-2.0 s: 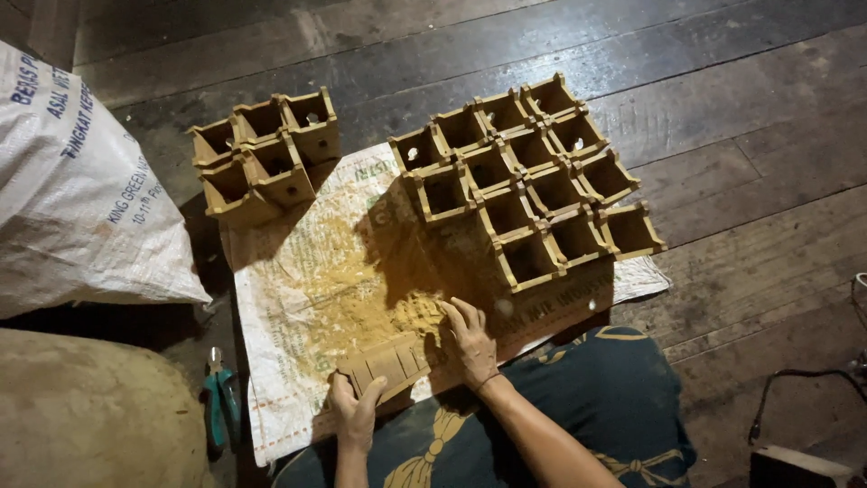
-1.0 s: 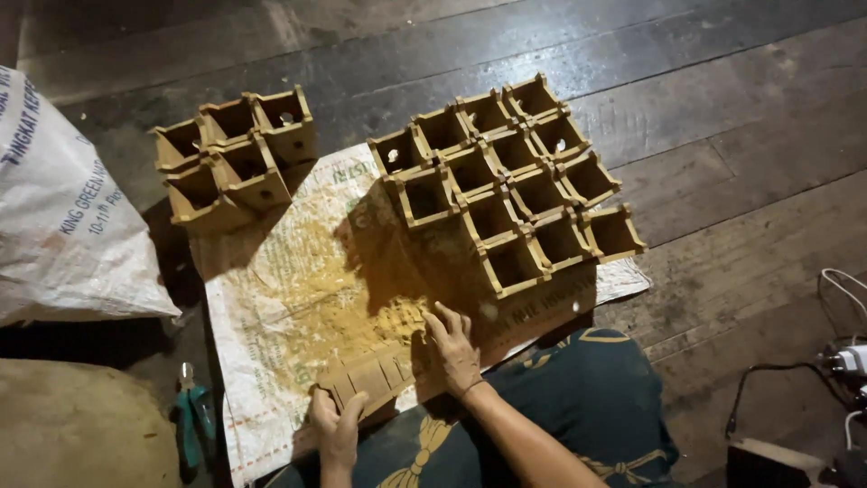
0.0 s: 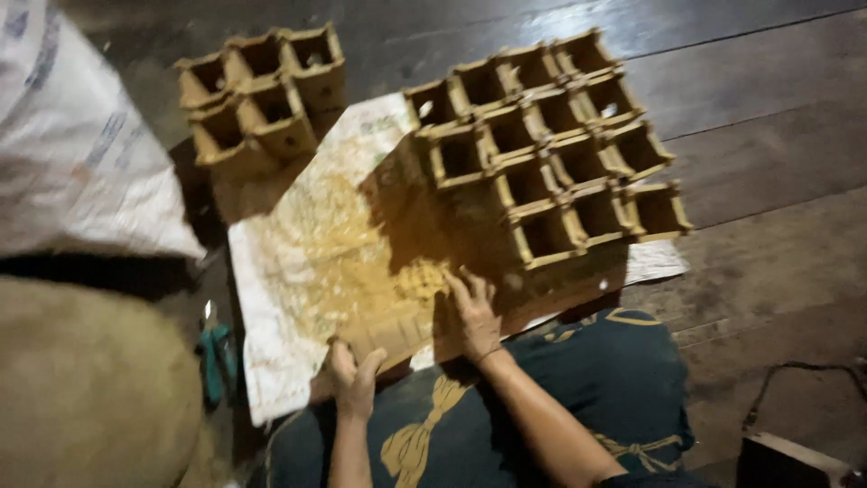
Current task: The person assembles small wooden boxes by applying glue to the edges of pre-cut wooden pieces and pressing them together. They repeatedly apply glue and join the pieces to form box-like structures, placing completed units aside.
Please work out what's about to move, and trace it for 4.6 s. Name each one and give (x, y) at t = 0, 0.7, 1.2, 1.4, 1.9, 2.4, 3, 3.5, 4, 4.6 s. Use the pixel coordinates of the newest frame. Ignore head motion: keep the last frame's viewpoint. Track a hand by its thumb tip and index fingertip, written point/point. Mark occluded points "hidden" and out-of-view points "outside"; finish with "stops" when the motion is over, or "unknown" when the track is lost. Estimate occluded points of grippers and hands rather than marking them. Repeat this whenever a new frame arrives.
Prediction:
small grooved wooden box: (385, 335) (389, 331) (370, 331) (369, 331) (366, 334) (368, 332) (388, 329) stops
left hand: (380, 349)/(365, 340) (393, 350)/(364, 326) (384, 352)/(355, 314) (392, 346)/(361, 316) (388, 344)/(359, 316) (393, 350)/(364, 321) (393, 344)/(363, 319) stops
right hand: (446, 295)/(446, 275) (432, 297)/(436, 295) (348, 328)/(349, 323) (344, 361)/(336, 331) (357, 365)/(345, 329) (357, 370)/(340, 345) (433, 299)/(435, 298) (401, 302)/(397, 299) (389, 320)/(389, 301) (429, 282)/(434, 282)

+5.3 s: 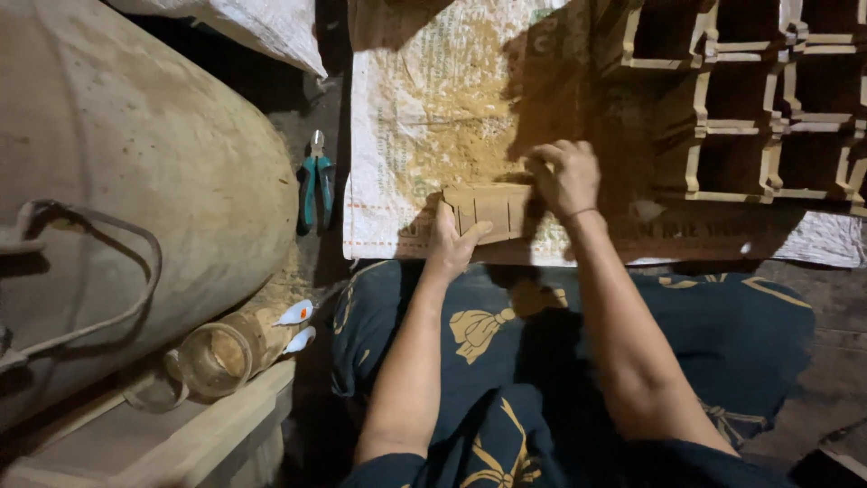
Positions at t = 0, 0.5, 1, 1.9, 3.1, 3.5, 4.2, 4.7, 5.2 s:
small grooved wooden box: (489, 211) (487, 210) (485, 209) (488, 211) (487, 210) (488, 211) (476, 211) (487, 210) (495, 232)
small white glue bottle: (646, 210) (646, 210) (646, 210) (646, 210) (646, 210) (646, 210) (646, 210) (646, 210) (628, 216)
left hand: (490, 226)/(464, 192) (492, 225)/(469, 194) (487, 229)/(464, 205) (487, 227)/(464, 199) (488, 227)/(458, 192) (495, 221)/(449, 193) (468, 214)/(467, 199) (495, 227)/(466, 195) (465, 235)/(464, 223)
right hand: (531, 162)/(532, 159) (510, 185)/(513, 184) (504, 171)/(503, 165) (564, 183)/(557, 180) (546, 166)/(547, 160) (519, 189)/(527, 155) (455, 221)/(446, 189) (618, 223)/(646, 224) (621, 212)/(628, 208)

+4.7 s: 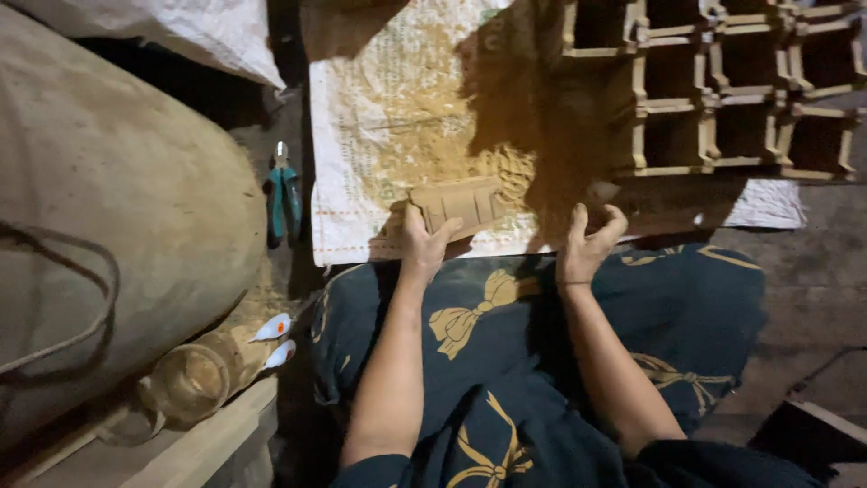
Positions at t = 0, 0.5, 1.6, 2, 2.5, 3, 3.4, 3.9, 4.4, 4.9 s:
small grooved wooden box: (455, 207) (464, 227) (455, 227) (452, 228) (452, 228) (465, 225) (463, 225) (463, 225) (474, 223) (461, 227)
small white glue bottle: (603, 192) (587, 199) (446, 241) (443, 244) (442, 244) (440, 244) (438, 245) (440, 244) (449, 240) (454, 238)
left hand: (464, 223)/(433, 195) (435, 232)/(434, 222) (377, 227)/(412, 249) (374, 221)/(417, 248) (372, 218)/(418, 235) (393, 227)/(433, 246) (393, 225)/(431, 250) (395, 222)/(409, 222) (405, 231)/(426, 230) (390, 227)/(426, 251)
right hand: (581, 208)/(607, 207) (580, 197)/(586, 192) (454, 242)/(451, 234) (449, 244)/(445, 240) (449, 244)/(443, 240) (450, 244)/(441, 240) (449, 245)/(440, 241) (450, 245)/(442, 240) (457, 243)/(452, 237) (462, 240)/(457, 236)

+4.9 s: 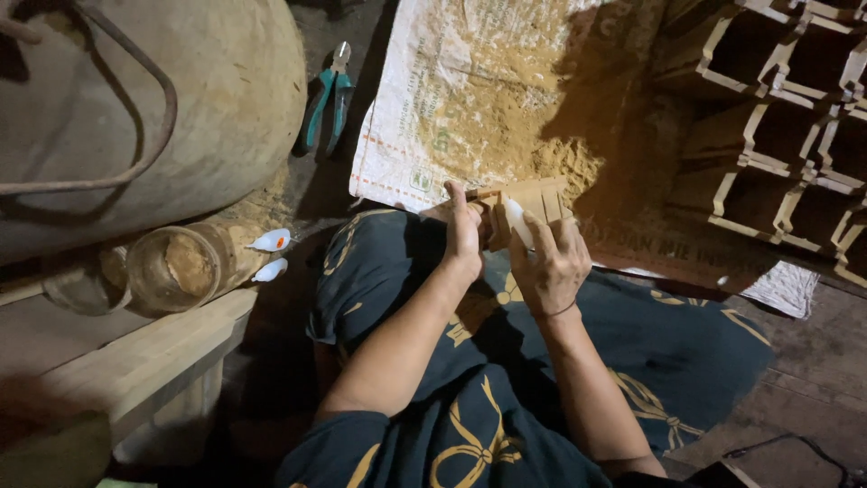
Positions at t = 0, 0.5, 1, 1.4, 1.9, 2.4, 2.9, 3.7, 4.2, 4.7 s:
small white glue bottle: (518, 218) (528, 217) (540, 217) (548, 215) (557, 213) (563, 213) (570, 211) (577, 209) (638, 207) (624, 227)
right hand: (524, 224)/(525, 218) (534, 225)/(534, 220) (542, 223)/(545, 216) (547, 224)/(553, 216) (557, 223)/(562, 215) (560, 222)/(566, 213) (566, 221)/(573, 213) (568, 220)/(581, 212) (615, 217)/(636, 208) (597, 221)/(605, 209)

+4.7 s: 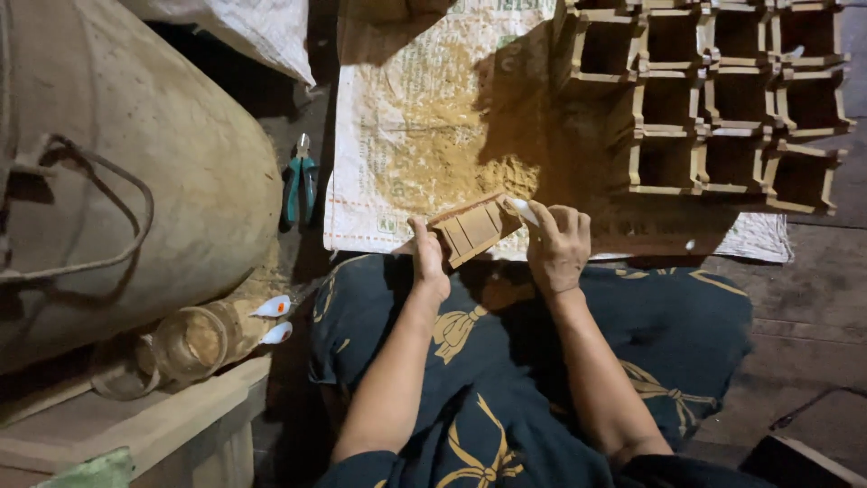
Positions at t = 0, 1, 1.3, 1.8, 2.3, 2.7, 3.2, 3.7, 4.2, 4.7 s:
small grooved wooden box: (474, 228) (475, 225) (472, 222) (439, 197) (439, 187) (444, 185) (475, 192) (441, 211) (428, 208) (435, 210)
small white glue bottle: (524, 210) (582, 192) (577, 197) (588, 198) stops
left hand: (408, 222)/(434, 235) (481, 262)/(461, 245) (468, 254)/(455, 251) (441, 234)/(426, 222) (434, 229)/(423, 221) (436, 219)/(428, 226) (467, 224)/(450, 206) (398, 193)/(406, 207) (370, 180)/(391, 191) (397, 183)/(414, 191)
right hand: (532, 218)/(531, 206) (569, 210)/(581, 190) (548, 213)/(571, 215) (572, 229)/(589, 221) (573, 238)/(612, 210) (530, 238)/(534, 219) (506, 231)/(517, 207) (490, 216)/(476, 199) (480, 199)/(476, 193) (492, 191)/(489, 200)

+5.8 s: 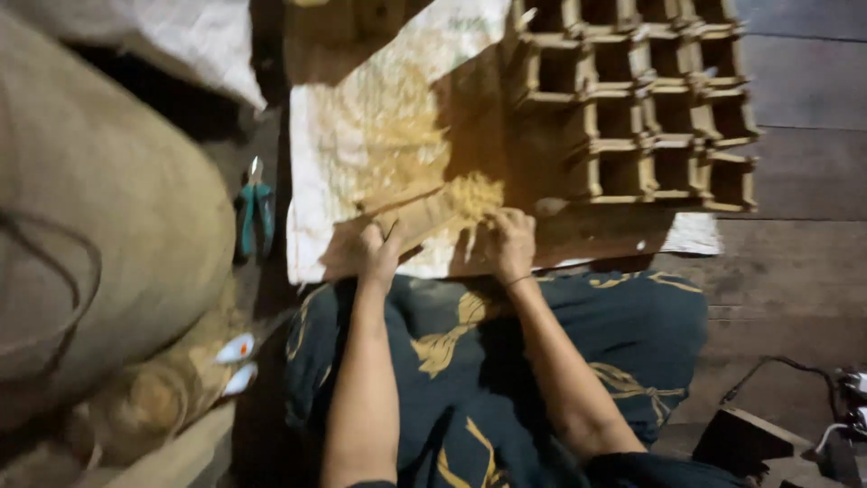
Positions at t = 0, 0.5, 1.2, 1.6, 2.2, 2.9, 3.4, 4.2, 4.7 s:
small grooved wooden box: (413, 221) (403, 207) (404, 208) (402, 208) (406, 209) (396, 213) (396, 207) (378, 200) (376, 200)
left hand: (421, 219)/(412, 217) (392, 217)/(375, 205) (396, 221)/(380, 210) (400, 226)/(382, 210) (398, 213)/(377, 207) (390, 215)/(349, 209) (386, 212)/(343, 209) (363, 216)/(335, 208) (226, 334)/(228, 323)
right hand: (485, 227)/(484, 216) (473, 216)/(469, 202) (464, 214)/(465, 212) (439, 222)/(443, 213) (559, 122)/(568, 103) outside (778, 20)/(778, 29) (507, 231)/(507, 220) (502, 265)/(496, 262)

